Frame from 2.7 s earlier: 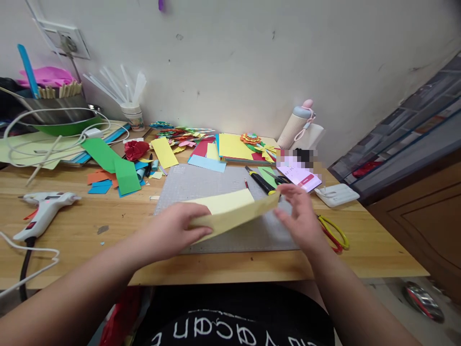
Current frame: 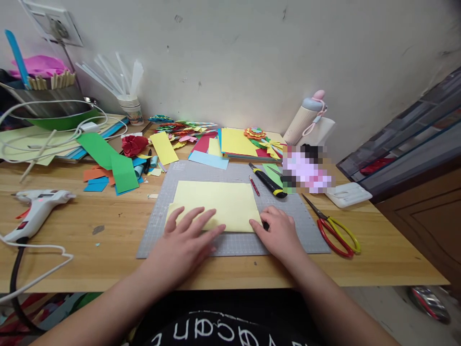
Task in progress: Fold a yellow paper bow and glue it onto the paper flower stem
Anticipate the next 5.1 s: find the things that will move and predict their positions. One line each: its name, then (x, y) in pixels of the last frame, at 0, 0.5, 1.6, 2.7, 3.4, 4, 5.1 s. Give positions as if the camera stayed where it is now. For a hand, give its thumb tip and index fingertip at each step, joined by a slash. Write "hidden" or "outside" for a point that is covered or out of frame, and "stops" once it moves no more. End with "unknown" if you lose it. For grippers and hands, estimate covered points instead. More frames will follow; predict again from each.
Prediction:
left hand: (210, 243)/(224, 228) (219, 255)/(228, 231) (241, 258)/(239, 233) (164, 249)/(161, 240) (191, 249)/(203, 237) (191, 250)/(204, 237) (203, 242)/(217, 235)
right hand: (252, 220)/(263, 231) (253, 222)/(254, 208) (274, 243)/(262, 233) (272, 244)/(263, 236) (218, 243)/(210, 239) (240, 239)/(232, 239) (244, 249)/(235, 236)

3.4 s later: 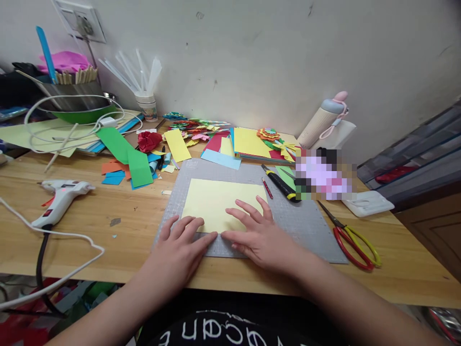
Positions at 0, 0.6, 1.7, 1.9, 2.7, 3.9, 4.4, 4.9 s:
left hand: (204, 247)/(216, 236) (204, 248)/(216, 235) (217, 241)/(230, 235) (217, 239)/(234, 235) (186, 234)/(205, 235) (194, 220)/(192, 205) (191, 210)/(182, 213) (183, 210)/(184, 215)
right hand: (231, 244)/(223, 238) (254, 241)/(245, 240) (258, 252)/(248, 237) stops

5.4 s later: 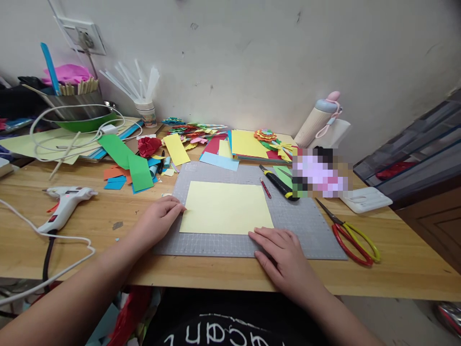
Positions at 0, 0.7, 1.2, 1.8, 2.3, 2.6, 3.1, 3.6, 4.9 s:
pale yellow paper sheet: (227, 207) (230, 235) (249, 238) (234, 242) (235, 243) (235, 243) (232, 222) (230, 223) (225, 212)
left hand: (184, 205)/(184, 216) (210, 316)/(223, 315) (239, 214)/(243, 194) (244, 208)/(246, 202) (247, 201)/(252, 193) (247, 201)/(252, 194) (237, 188)/(241, 178) (235, 195)/(239, 185) (235, 201)/(238, 189)
right hand: (259, 251)/(249, 236) (279, 225)/(267, 216) (264, 194)/(252, 188) (260, 189)/(261, 188) (266, 192)/(263, 188) (267, 191)/(267, 187) (259, 184)/(261, 176) (258, 192)/(256, 180) (261, 198)/(258, 186)

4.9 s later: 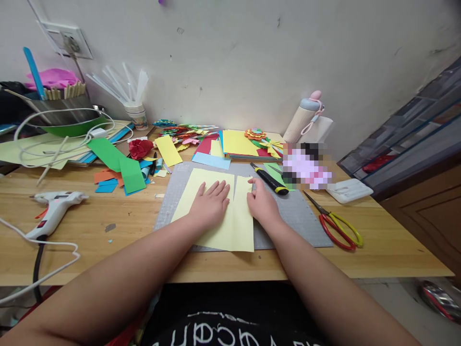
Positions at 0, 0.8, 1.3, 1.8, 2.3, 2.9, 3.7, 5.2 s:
pale yellow paper sheet: (218, 210) (216, 208) (210, 205) (206, 203) (206, 207) (209, 207) hidden (251, 136)
pale yellow paper strip: hidden hidden hidden hidden (254, 205) (254, 205) (254, 205) (223, 210)
left hand: (227, 198)/(230, 186) (224, 213)/(228, 198) (226, 222)/(229, 205) (224, 222)/(227, 203) (187, 179)/(186, 173) (204, 192)/(200, 169) (191, 183)/(188, 171) (202, 197)/(201, 185)
right hand: (252, 194)/(249, 183) (251, 213)/(250, 200) unknown

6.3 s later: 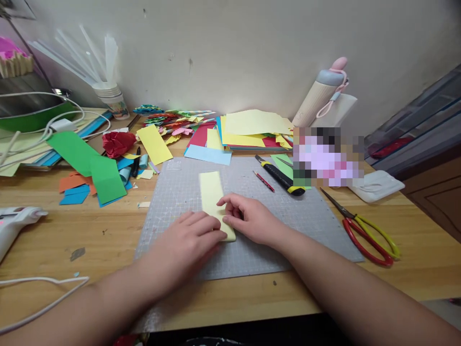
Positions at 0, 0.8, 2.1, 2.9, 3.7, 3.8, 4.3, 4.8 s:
left hand: (219, 240)/(227, 235) (199, 242)/(225, 239) (202, 243)/(224, 239) (198, 240)/(223, 238) (206, 243)/(225, 240) (207, 241)/(225, 240) (211, 248)/(225, 242) (215, 248)/(219, 243)
right hand: (226, 219)/(218, 209) (221, 212)/(213, 209) (221, 207)/(215, 204) (223, 206)/(217, 205) (221, 209)/(216, 211) stops

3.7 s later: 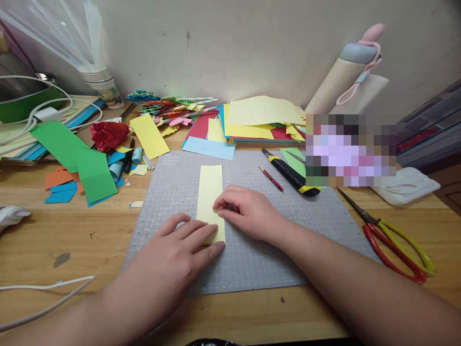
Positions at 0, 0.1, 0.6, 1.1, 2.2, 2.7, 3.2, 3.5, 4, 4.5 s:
left hand: (203, 253)/(225, 249) (204, 251)/(225, 249) (209, 258)/(226, 251) (213, 261)/(218, 252) (205, 241)/(214, 235) (204, 237)/(214, 227) (218, 231)/(218, 214) (212, 222)/(217, 226) (218, 229)/(219, 238) (210, 225)/(215, 229)
right hand: (222, 211)/(216, 213) (222, 211)/(216, 213) (222, 212)/(216, 212) (221, 213)/(220, 219) (227, 249)/(222, 235) (227, 239)/(220, 232) (228, 222)/(222, 215) (232, 230)/(226, 226) (231, 232)/(227, 237) (258, 206)/(253, 214)

